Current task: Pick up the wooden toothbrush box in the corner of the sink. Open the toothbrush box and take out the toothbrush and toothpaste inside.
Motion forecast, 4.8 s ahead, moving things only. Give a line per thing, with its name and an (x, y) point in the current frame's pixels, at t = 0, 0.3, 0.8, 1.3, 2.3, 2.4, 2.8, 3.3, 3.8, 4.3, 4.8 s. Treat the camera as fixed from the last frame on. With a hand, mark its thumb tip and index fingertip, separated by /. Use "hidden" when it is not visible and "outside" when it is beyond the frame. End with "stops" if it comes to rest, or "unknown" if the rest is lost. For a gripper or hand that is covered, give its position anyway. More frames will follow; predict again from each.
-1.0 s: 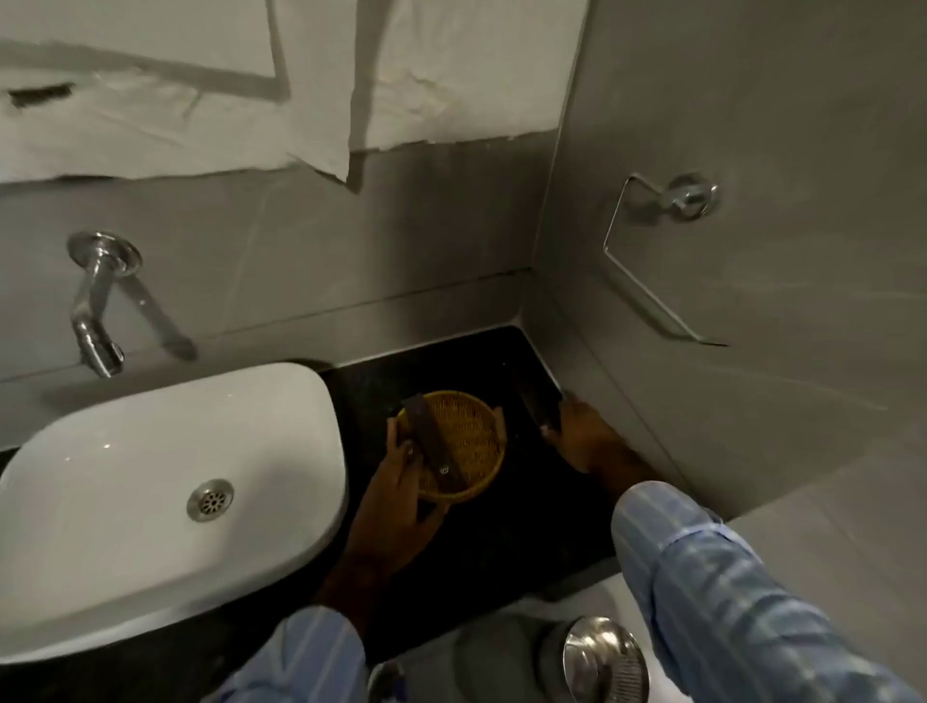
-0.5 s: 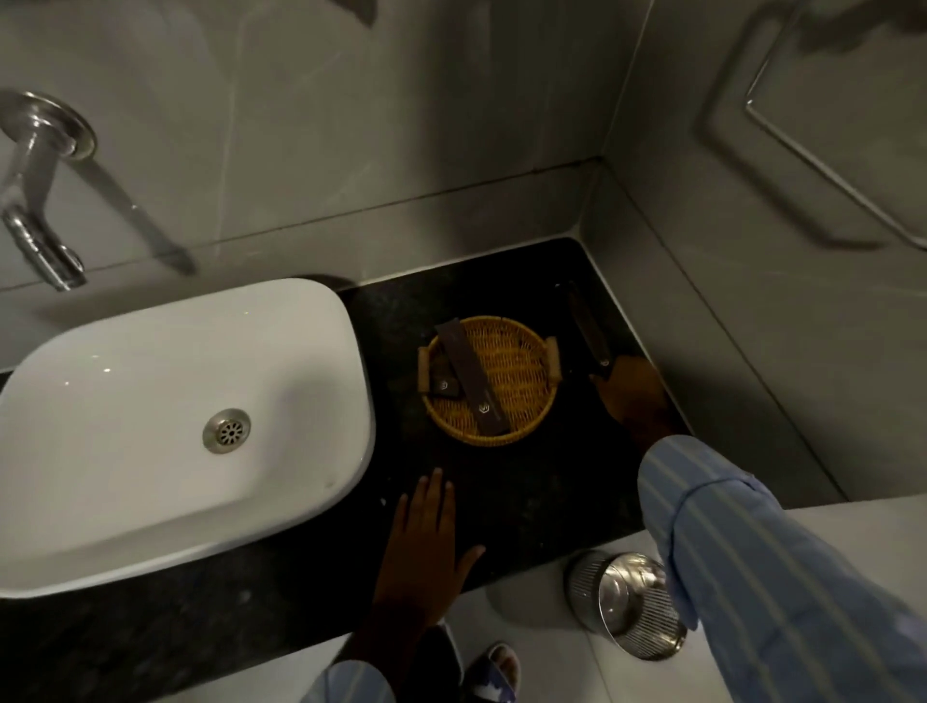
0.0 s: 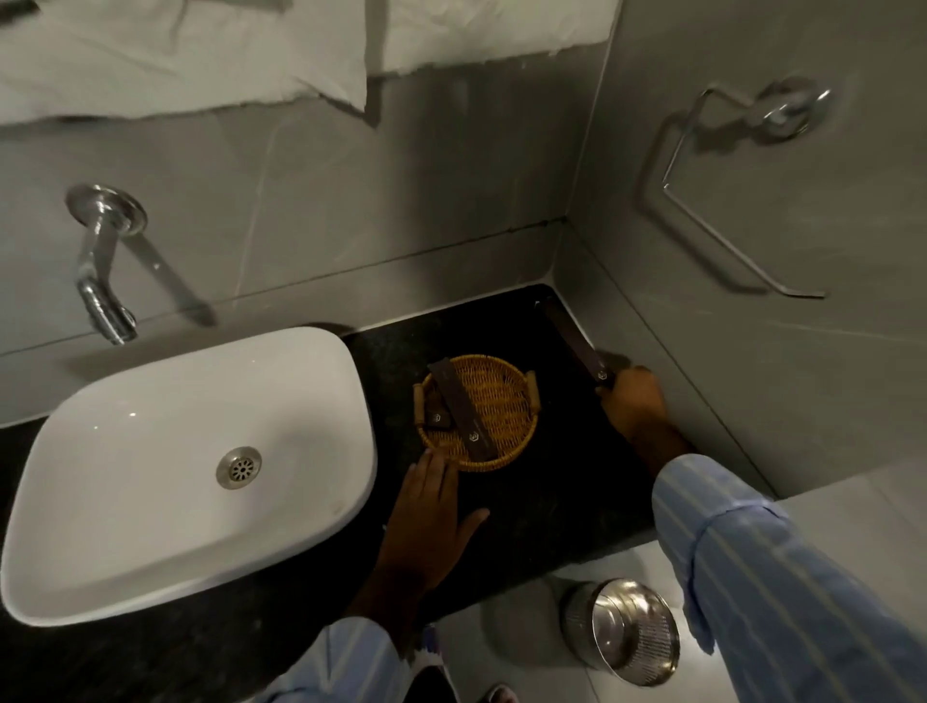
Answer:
long dark brown toothbrush box: (575, 342) (562, 318) (583, 247) (580, 235) (579, 198) (586, 184) (580, 105) (554, 43) (568, 67) outside (666, 173)
white toothbrush: hidden hidden hidden hidden hidden hidden hidden hidden (482, 219) (504, 164) (519, 237)
small red and blue toothpaste tube: hidden hidden hidden hidden hidden hidden hidden (471, 210) (499, 219) (481, 223) (509, 300)
left hand: (486, 507)/(453, 455) (507, 369)/(463, 320) (480, 210)/(491, 202) (452, 188)/(477, 194) (445, 211)/(448, 201) (439, 205)/(451, 192) (445, 191)/(458, 194) (442, 184)/(476, 199) (501, 229)/(503, 229) (471, 233)/(474, 253) (513, 301)/(514, 294)
right hand: (601, 389)/(615, 391) (609, 367)/(626, 359) (667, 305)/(667, 281) (673, 286)/(664, 254) (577, 194)/(571, 190) (578, 182)/(573, 180) (575, 101)/(570, 105) (550, 12)/(546, 29) (562, 73)/(575, 67) outside (709, 199)/(694, 201)

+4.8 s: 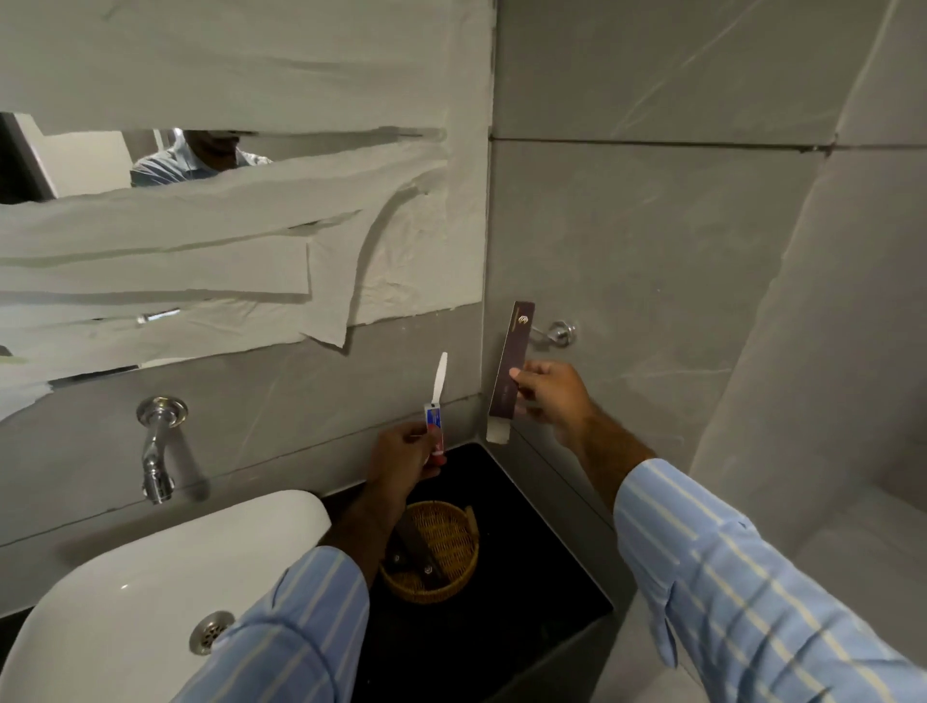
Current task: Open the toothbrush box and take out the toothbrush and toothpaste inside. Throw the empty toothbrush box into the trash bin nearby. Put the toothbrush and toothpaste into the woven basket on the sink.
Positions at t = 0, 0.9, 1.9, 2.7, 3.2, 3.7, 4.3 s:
long dark brown toothbrush box: (511, 362) (602, 697) outside outside hidden hidden hidden
white toothbrush: (436, 399) (574, 650) (608, 683) (536, 538) (454, 483) (453, 506) (451, 516)
small red and blue toothpaste tube: (435, 432) (564, 691) outside (497, 517) (420, 495) (429, 512) (432, 518)
left hand: (436, 432)/(438, 429) outside outside (488, 516)/(482, 501) (418, 493)/(413, 479) (431, 505)/(431, 496) (433, 500)/(433, 485)
right hand: (513, 374)/(506, 375) (624, 698)/(618, 691) (651, 683)/(648, 683) (530, 534)/(528, 534) (452, 477)/(453, 482) (455, 500)/(460, 506) (463, 493)/(470, 496)

